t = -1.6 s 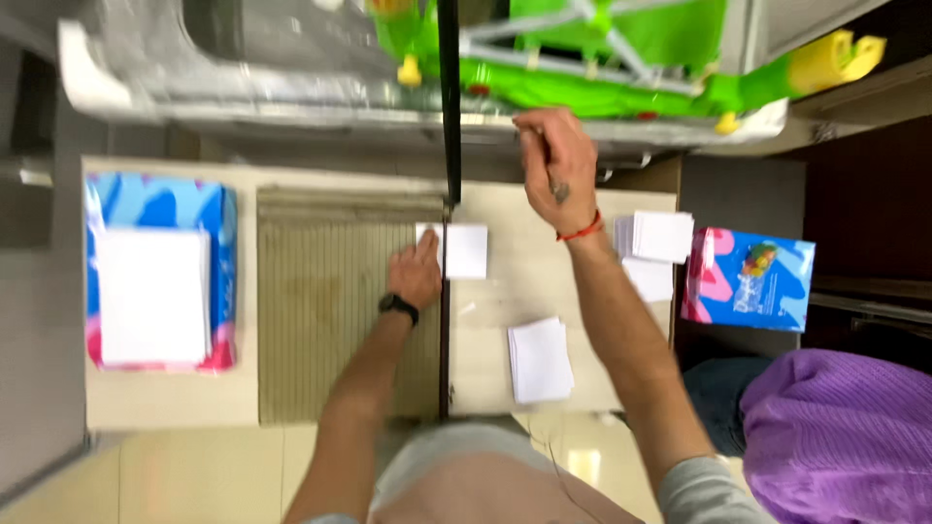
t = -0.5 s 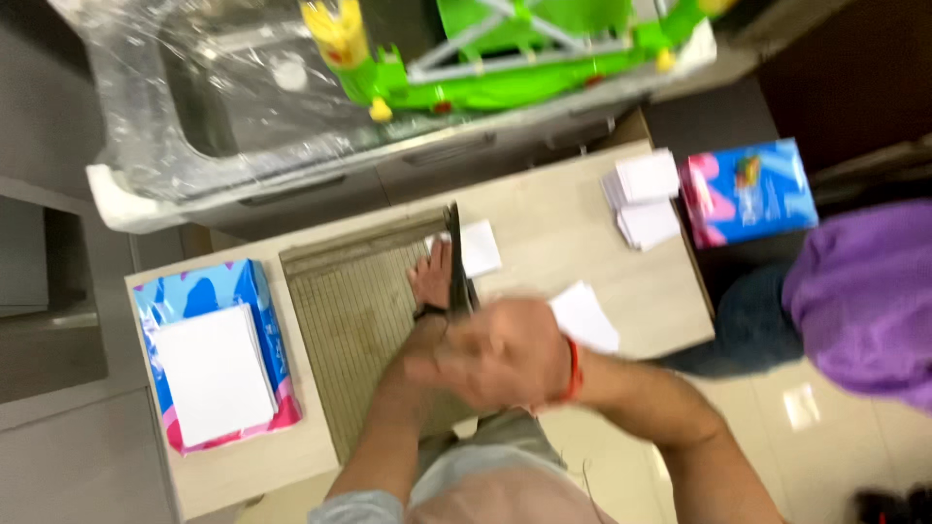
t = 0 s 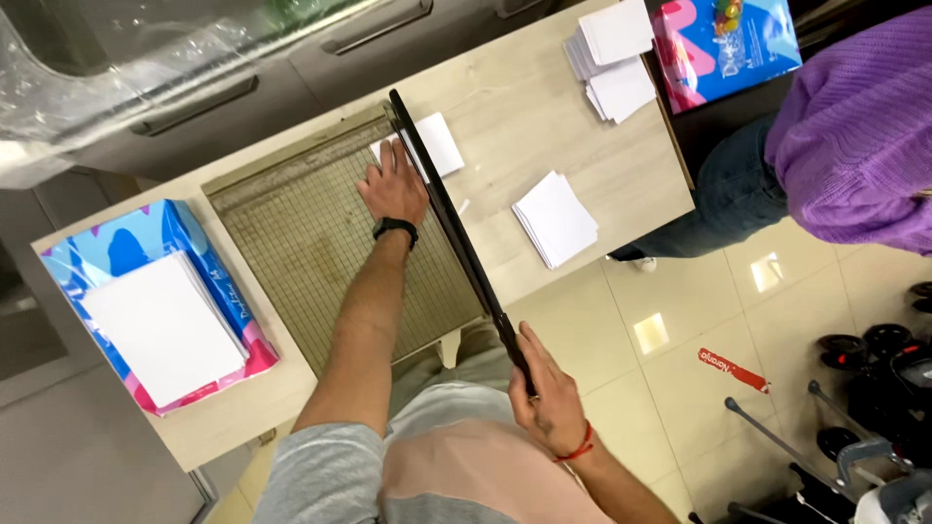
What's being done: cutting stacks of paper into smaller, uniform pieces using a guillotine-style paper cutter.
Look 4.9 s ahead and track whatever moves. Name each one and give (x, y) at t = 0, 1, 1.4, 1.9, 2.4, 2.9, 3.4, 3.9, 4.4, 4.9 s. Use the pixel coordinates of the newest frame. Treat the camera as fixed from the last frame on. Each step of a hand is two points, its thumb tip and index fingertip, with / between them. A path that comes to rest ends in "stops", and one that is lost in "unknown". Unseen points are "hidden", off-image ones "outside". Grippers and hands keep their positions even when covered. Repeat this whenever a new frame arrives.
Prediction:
black paper cutter blade arm: (462, 245) (452, 229) (456, 231) (458, 246) (346, 75) outside outside outside (365, 21) (365, 21)
small stack of white paper: (411, 151) (396, 156) (398, 154) (386, 152) (392, 154) (398, 156) (397, 154) (405, 152) (419, 146) (452, 141)
left hand: (410, 170)/(393, 138) (409, 168)/(395, 143) (412, 166)/(396, 137) (408, 167)/(393, 140) (408, 168)/(391, 141) (383, 157)/(370, 140) (376, 168)/(371, 144) (386, 166)/(383, 139) (403, 149)/(400, 130) (407, 149)/(391, 130)
right hand: (517, 372)/(518, 336) (494, 348)/(507, 319) (499, 366)/(515, 322) (471, 368)/(495, 331) (353, 82)/(326, 18) outside outside outside/(348, 3) (421, 135)/(426, 132) (455, 136)/(461, 137)

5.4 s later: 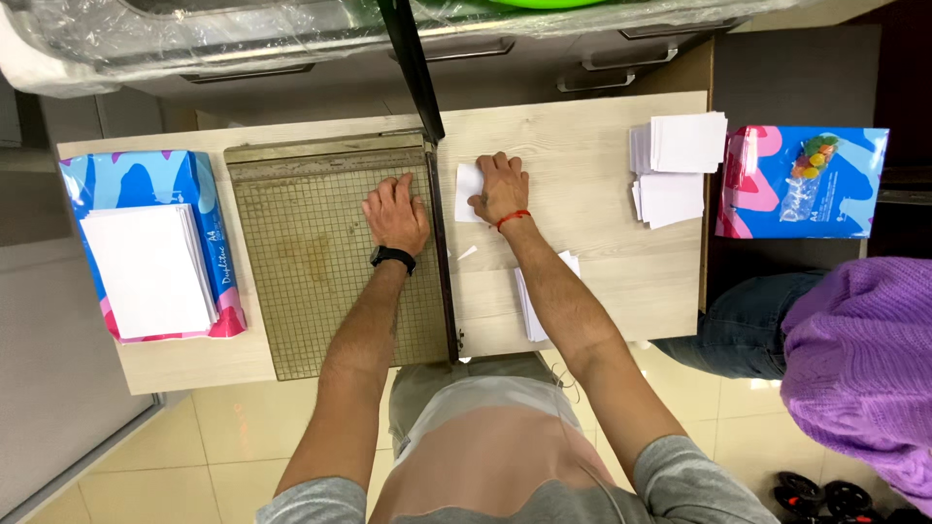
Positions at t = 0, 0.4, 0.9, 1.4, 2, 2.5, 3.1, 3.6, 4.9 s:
small stack of white paper: (472, 192) (477, 201) (449, 257) (397, 301) (432, 310) (624, 305) (682, 207) (669, 201) (669, 201)
left hand: (419, 195)/(410, 174) (419, 196)/(411, 176) (436, 273)/(431, 263) (379, 312)/(377, 303) (419, 319)/(418, 319) (517, 352)/(519, 326) (563, 391)/(558, 367) (579, 386)/(571, 365) (536, 348)/(530, 333)
right hand: (471, 202)/(478, 165) (472, 204)/(487, 181) (445, 266)/(456, 251) (404, 312)/(401, 299) (435, 321)/(441, 317) (631, 313)/(636, 322) (692, 214)/(696, 228) (713, 219)/(711, 217) (574, 310)/(589, 306)

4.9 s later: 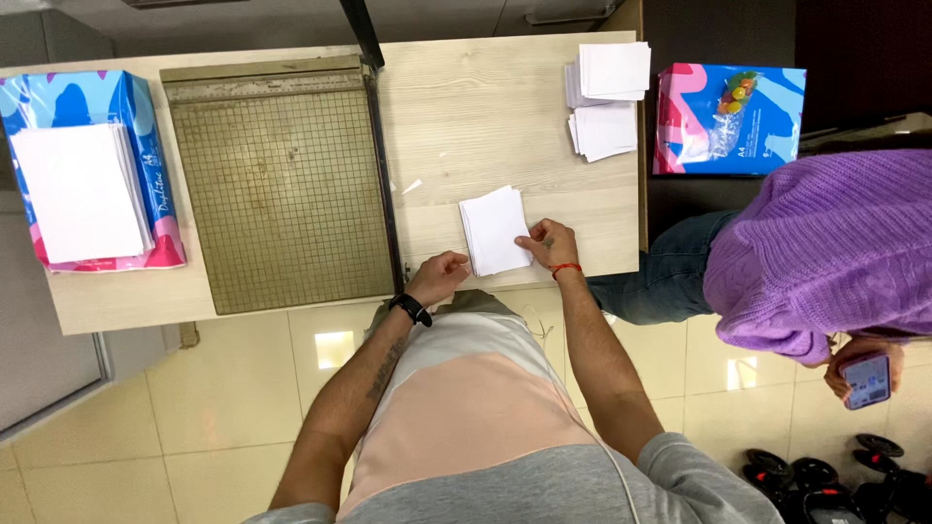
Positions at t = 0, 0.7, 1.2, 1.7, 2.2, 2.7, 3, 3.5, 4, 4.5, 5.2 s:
small stack of white paper sheets: hidden hidden (479, 240) (485, 242) (522, 244) (516, 246) (499, 236) (469, 244) (428, 244) (429, 241) (442, 243)
loose pile of white paper sheets: (495, 230) (489, 237) (479, 231) (480, 235) (465, 232) (453, 218) (453, 218) (453, 218) (476, 228) (486, 228) (491, 224)
left hand: (470, 268)/(467, 259) (471, 247)/(471, 238) (462, 244)/(455, 242) (468, 249)/(464, 238) (470, 245)/(462, 236) (461, 232)/(433, 216) (470, 237)/(478, 238) (461, 243)/(462, 232) (429, 244)/(425, 236) (429, 242)/(427, 234) (437, 238)/(437, 233)
right hand: (514, 241)/(530, 239) (507, 256)/(515, 258) (496, 245)/(506, 245) (509, 245)/(515, 243) (537, 245)/(542, 244) (529, 247)/(534, 246) (512, 235)/(515, 236) (483, 236)/(489, 237) (491, 238)/(517, 228) (512, 225)/(519, 225) (460, 243)/(465, 242)

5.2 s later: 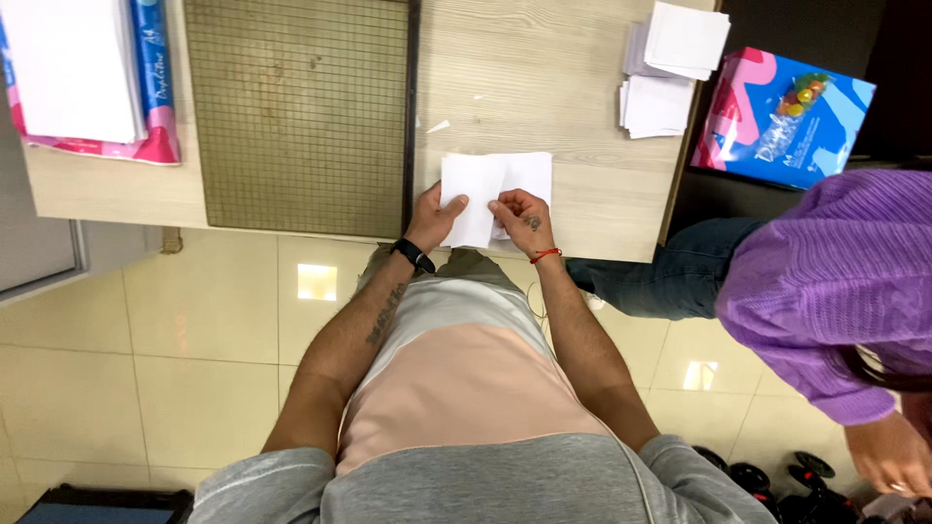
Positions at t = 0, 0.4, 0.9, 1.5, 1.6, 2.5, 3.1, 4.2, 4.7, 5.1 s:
small stack of white paper sheets: (470, 199) (430, 208) (331, 155) (334, 134) (332, 131) (330, 134) (343, 109) (450, 66) (453, 61) (453, 59)
left hand: (468, 194)/(468, 188) (419, 203)/(420, 192) (294, 159)/(293, 142) (303, 139)/(307, 127) (301, 139)/(304, 124) (301, 138)/(306, 126) (322, 119)/(293, 89) (414, 70)/(397, 38) stops
right hand: (489, 203)/(494, 203) (439, 192)/(435, 183) (363, 153)/(361, 141) (356, 132)/(351, 117) (352, 130)/(350, 111) (354, 132)/(352, 123) (434, 110)/(443, 103) (453, 44)/(461, 44) (457, 37)/(464, 36) (457, 35)/(465, 34)

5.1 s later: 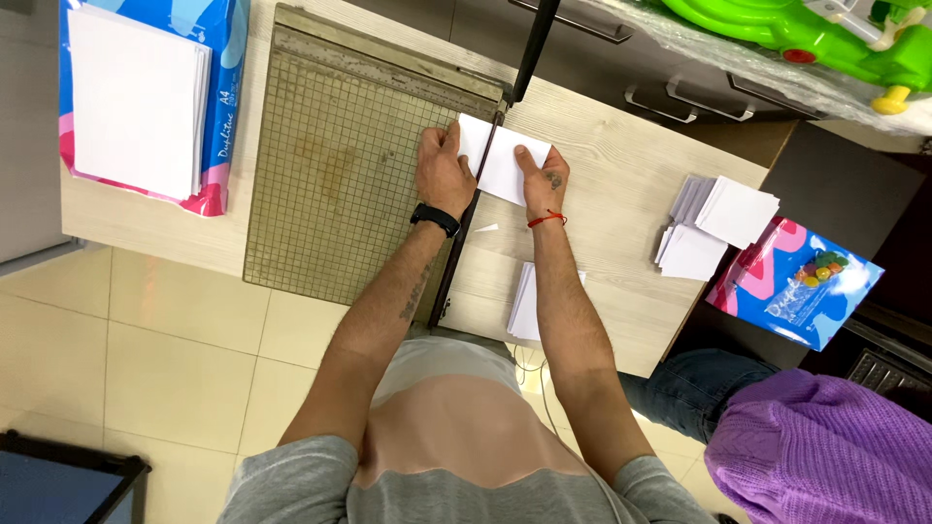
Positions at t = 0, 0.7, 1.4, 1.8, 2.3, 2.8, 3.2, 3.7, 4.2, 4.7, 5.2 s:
black paper cutter blade arm: (537, 41) (537, 41) outside (539, 6) (453, 313) (469, 274) (468, 252) (471, 235) (445, 307) outside outside
small stack of white paper sheets: (501, 159) (495, 158) (498, 147) (493, 142) (497, 162) (506, 154) (503, 156) (482, 141) (477, 134) (482, 135) (473, 137)
left hand: (464, 155)/(456, 121) (473, 157)/(479, 125) (478, 149)/(486, 109) (471, 148)/(483, 109) (468, 149)/(485, 123) (482, 158)/(495, 123) (481, 160)/(495, 125) (482, 159)/(494, 125) (485, 158)/(492, 123) (486, 154)/(490, 111) (460, 145)/(473, 106)
right hand: (511, 142)/(518, 139) (531, 145)/(551, 138) outside unknown

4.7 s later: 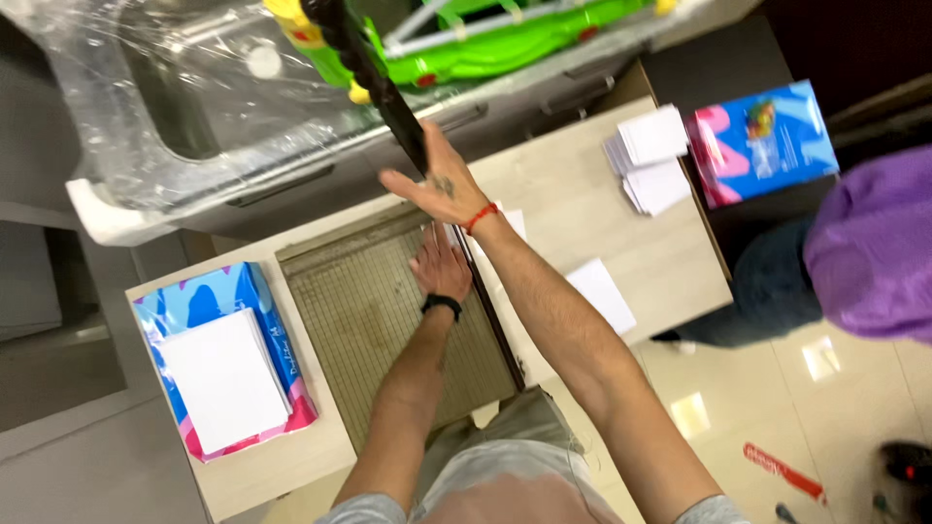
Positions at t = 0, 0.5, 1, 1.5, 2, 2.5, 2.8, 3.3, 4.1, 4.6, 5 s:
black paper cutter blade arm: (384, 96) (368, 24) (409, 93) (439, 147) stops
small stack of white paper sheets: (444, 236) (441, 242) (457, 236) (472, 232) (496, 222) (497, 236) (525, 235) (480, 300) (440, 332) (454, 333) (530, 303)
left hand: (456, 245)/(437, 218) (436, 253)/(425, 224) (452, 252)/(443, 227) (461, 242)/(452, 217) (460, 246)/(435, 219) (459, 248)/(434, 221) (456, 243)/(437, 221) (466, 315)/(462, 310) (428, 337)/(426, 327) (445, 337)/(444, 335) (521, 312)/(520, 313)
right hand: (378, 174)/(401, 128) (386, 145)/(415, 124) (413, 158)/(422, 128) (473, 237)/(478, 237) (504, 227)/(500, 197) (502, 242)/(498, 216) (517, 248)/(528, 217) (472, 322)/(481, 271) (445, 329)/(441, 319) (463, 335)/(461, 324) (538, 308)/(541, 315)

